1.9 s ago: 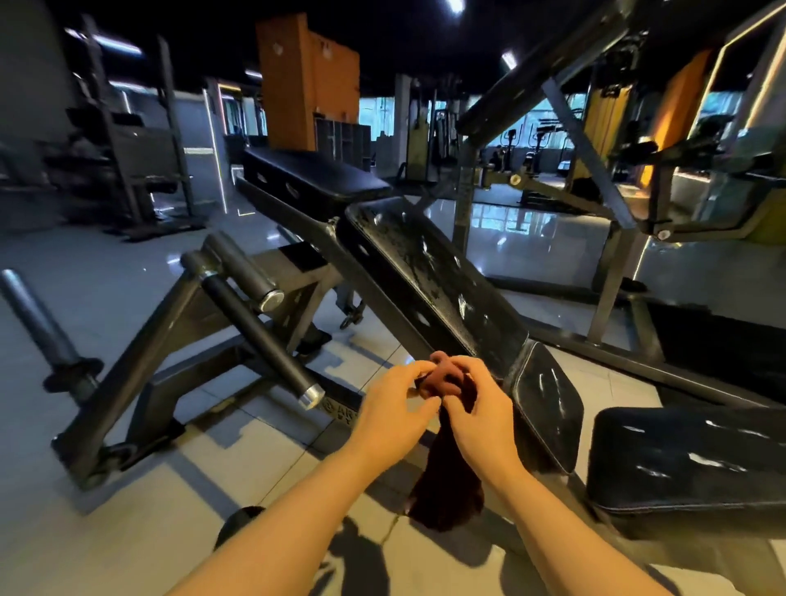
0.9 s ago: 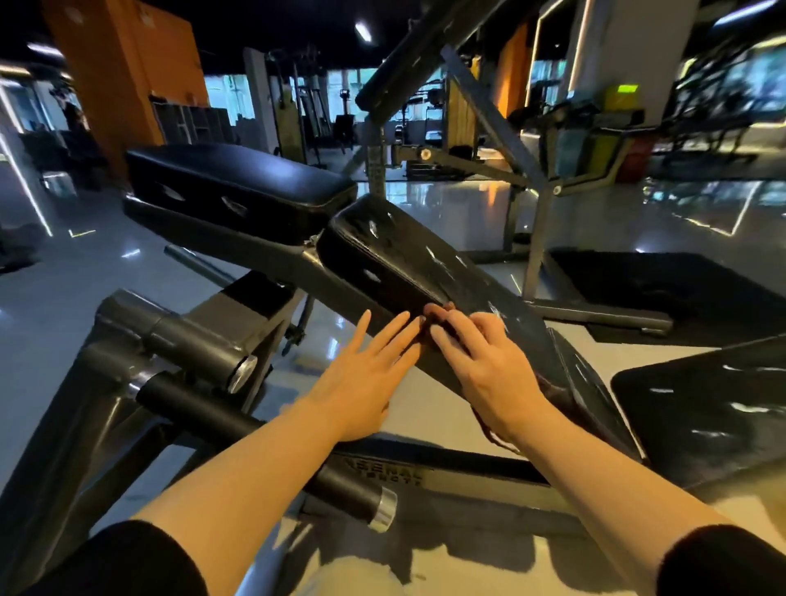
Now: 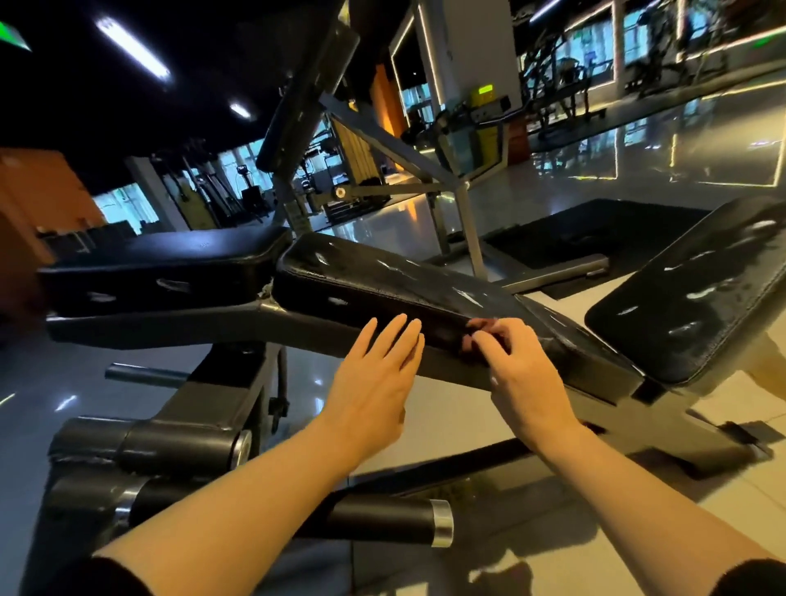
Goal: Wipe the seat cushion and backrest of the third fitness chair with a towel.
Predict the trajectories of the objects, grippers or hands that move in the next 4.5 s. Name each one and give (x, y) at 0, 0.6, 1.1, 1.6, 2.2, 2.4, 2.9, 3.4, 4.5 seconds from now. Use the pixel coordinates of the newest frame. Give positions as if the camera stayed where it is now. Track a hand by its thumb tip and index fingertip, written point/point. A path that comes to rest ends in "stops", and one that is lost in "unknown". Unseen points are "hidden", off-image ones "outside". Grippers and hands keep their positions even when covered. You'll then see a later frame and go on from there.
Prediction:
reddish-brown towel: (479, 334) (436, 318) (434, 320) (482, 338) (475, 331) (442, 324) (456, 333) (459, 331) (464, 319)
left hand: (411, 390)/(428, 323) (391, 385)/(413, 334) (394, 372)/(411, 334) (396, 379)/(410, 334) (399, 376)/(407, 336) (400, 374)/(408, 334) (396, 375)/(408, 330) (397, 374)/(407, 327) (411, 396)/(431, 343)
right hand: (485, 373)/(474, 343) (430, 356)/(429, 325) (423, 353)/(424, 321) (469, 362)/(470, 341) (462, 365)/(470, 339) (436, 359)/(442, 321) (443, 348)/(457, 321) (442, 343)/(459, 325) (451, 353)/(453, 329)

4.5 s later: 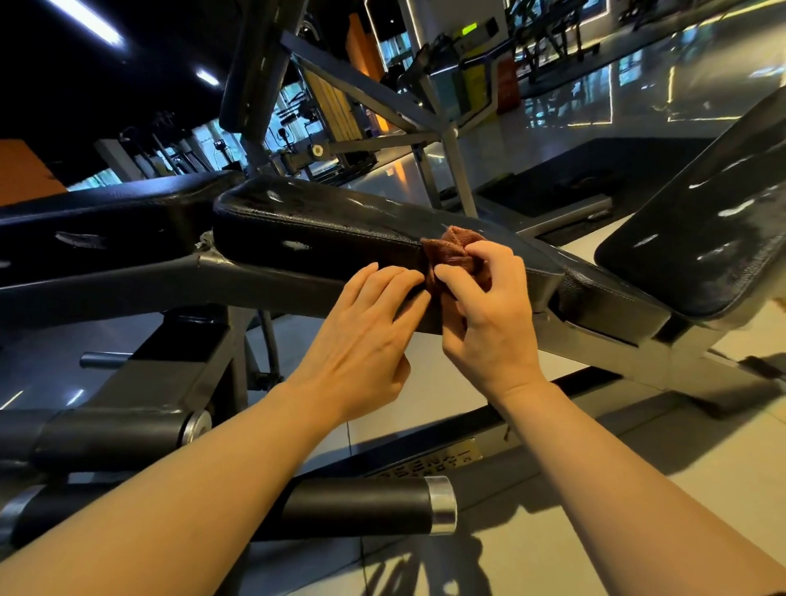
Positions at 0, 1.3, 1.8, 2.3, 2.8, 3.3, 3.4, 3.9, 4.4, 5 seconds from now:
reddish-brown towel: (454, 258) (472, 250) (454, 252) (447, 256) (536, 297) (427, 281) (427, 282) (438, 274) (431, 261) (481, 293)
left hand: (397, 356)/(416, 291) (394, 354)/(411, 293) (396, 353)/(415, 298) (396, 346)/(405, 299) (395, 348)/(398, 302) (384, 321)/(377, 299) (386, 323)/(378, 300) (392, 328)/(388, 298) (400, 338)/(403, 297) (399, 368)/(416, 304)
right hand: (441, 301)/(441, 271) (454, 287)/(453, 266) (443, 306)/(436, 268) (422, 294)/(428, 273) (528, 317)/(526, 300) (440, 290)/(433, 243) (439, 298)/(432, 247) (448, 271)/(447, 238) (436, 273)/(431, 237) (479, 307)/(486, 271)

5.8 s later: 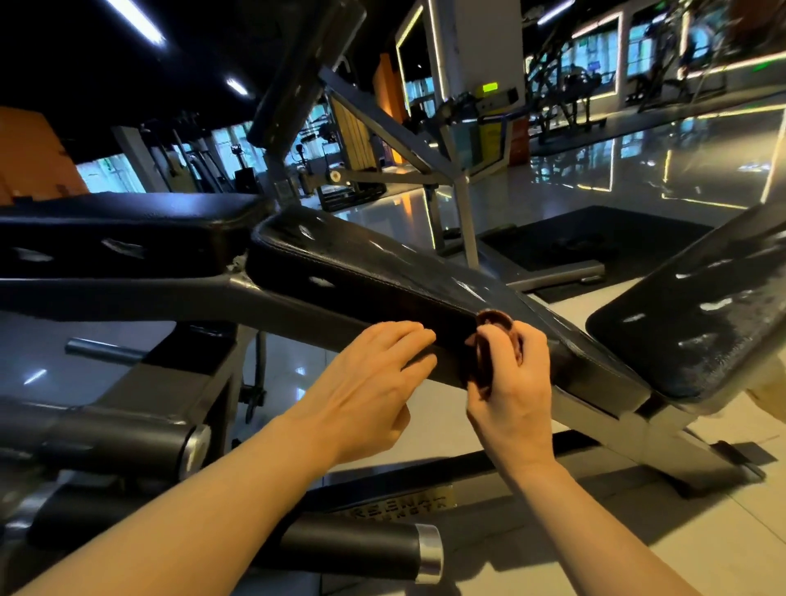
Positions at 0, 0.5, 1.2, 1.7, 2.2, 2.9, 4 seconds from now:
reddish-brown towel: (490, 344) (256, 278) (320, 297) (309, 291) (256, 263) (347, 298) (316, 287)
left hand: (397, 424)/(422, 369) (240, 361)/(238, 267) (233, 366)/(233, 282) (240, 366)/(235, 281) (241, 367)/(244, 303) (238, 368)/(242, 299) (244, 385)/(250, 318)
right hand: (465, 379)/(478, 332) (282, 313)/(260, 282) (348, 344)/(316, 311) (353, 335)/(338, 326) (280, 310)/(259, 280) (366, 323)/(351, 300) (343, 312)/(304, 270)

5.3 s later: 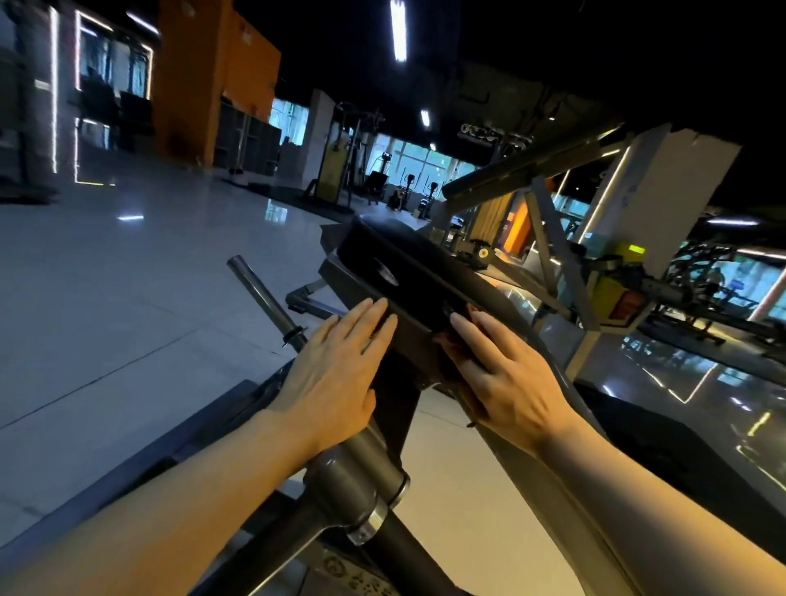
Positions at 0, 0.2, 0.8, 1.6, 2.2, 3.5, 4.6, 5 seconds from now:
reddish-brown towel: (454, 356) (409, 314) (377, 301) (364, 292) hidden hidden (458, 346) (455, 350)
left hand: (380, 381)/(392, 302) (362, 334)/(353, 253) (339, 340)/(311, 253) (344, 343)/(322, 253) (349, 344)/(328, 252) (349, 335)/(333, 255) (343, 350)/(377, 307) (341, 338)/(333, 278)
right hand: (466, 378)/(453, 343) (421, 330)/(407, 305) (384, 310)/(374, 287) (367, 309)/(359, 272) (359, 292)/(347, 259) (343, 282)/(336, 258) (469, 372)/(451, 334) (346, 278)/(332, 240)

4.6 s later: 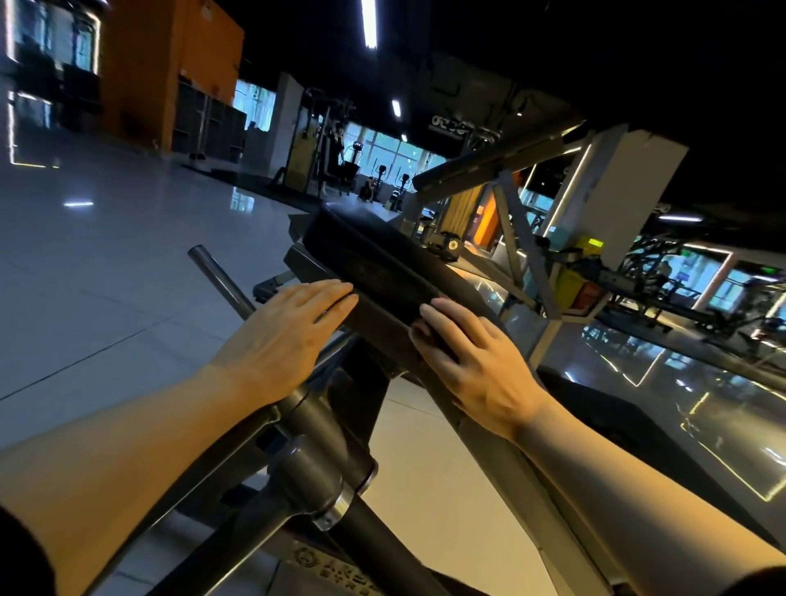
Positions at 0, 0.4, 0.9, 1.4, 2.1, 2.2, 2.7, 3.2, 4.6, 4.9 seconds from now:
reddish-brown towel: (424, 334) (422, 339) (419, 344) (417, 349) (410, 342) (408, 341) (403, 335) (408, 318) (458, 374) (498, 409)
left hand: (309, 340)/(344, 296) (306, 328)/(298, 267) (306, 334)/(312, 284) (309, 333)/(335, 298) (309, 331)/(300, 261) (306, 331)/(299, 265) (309, 338)/(334, 301) (310, 345)/(354, 308) (425, 418)/(438, 353) (482, 430)/(503, 362)
right hand: (435, 360)/(417, 322) (311, 268)/(297, 229) (331, 287)/(311, 246) (446, 373)/(415, 326) (318, 288)/(299, 248) (316, 281)/(296, 249) (422, 366)/(405, 331) (422, 356)/(408, 314) (462, 412)/(457, 379) (504, 427)/(497, 403)

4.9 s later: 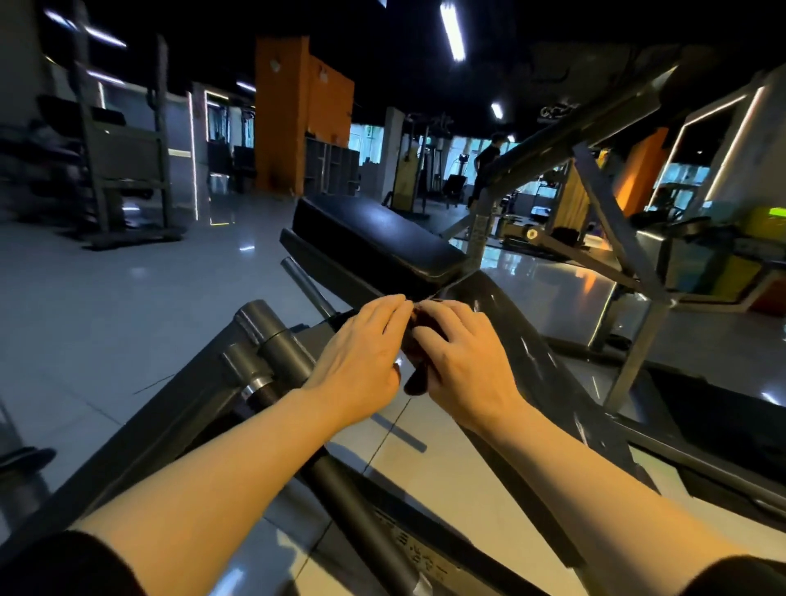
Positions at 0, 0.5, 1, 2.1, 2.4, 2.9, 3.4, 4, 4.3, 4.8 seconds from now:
reddish-brown towel: (418, 342) (411, 289) (443, 307) (535, 384) (599, 459) (589, 422) (594, 436) (585, 428) (577, 436) (561, 428)
left hand: (398, 357)/(413, 298) (404, 336)/(396, 277) (433, 331)/(431, 280) (548, 451)/(547, 396) (575, 516)/(575, 455) (589, 505)/(559, 429) (608, 505)/(560, 430) (623, 504)/(568, 428) (626, 506)/(568, 431) (621, 500)/(566, 428)
right hand: (422, 358)/(419, 338) (419, 293)/(416, 276) (434, 316)/(430, 286) (545, 396)/(534, 369) (610, 467)/(590, 448) (603, 436)/(583, 412) (611, 443)/(598, 415) (603, 434)/(589, 400) (578, 423)/(574, 380) (561, 414)/(566, 368)

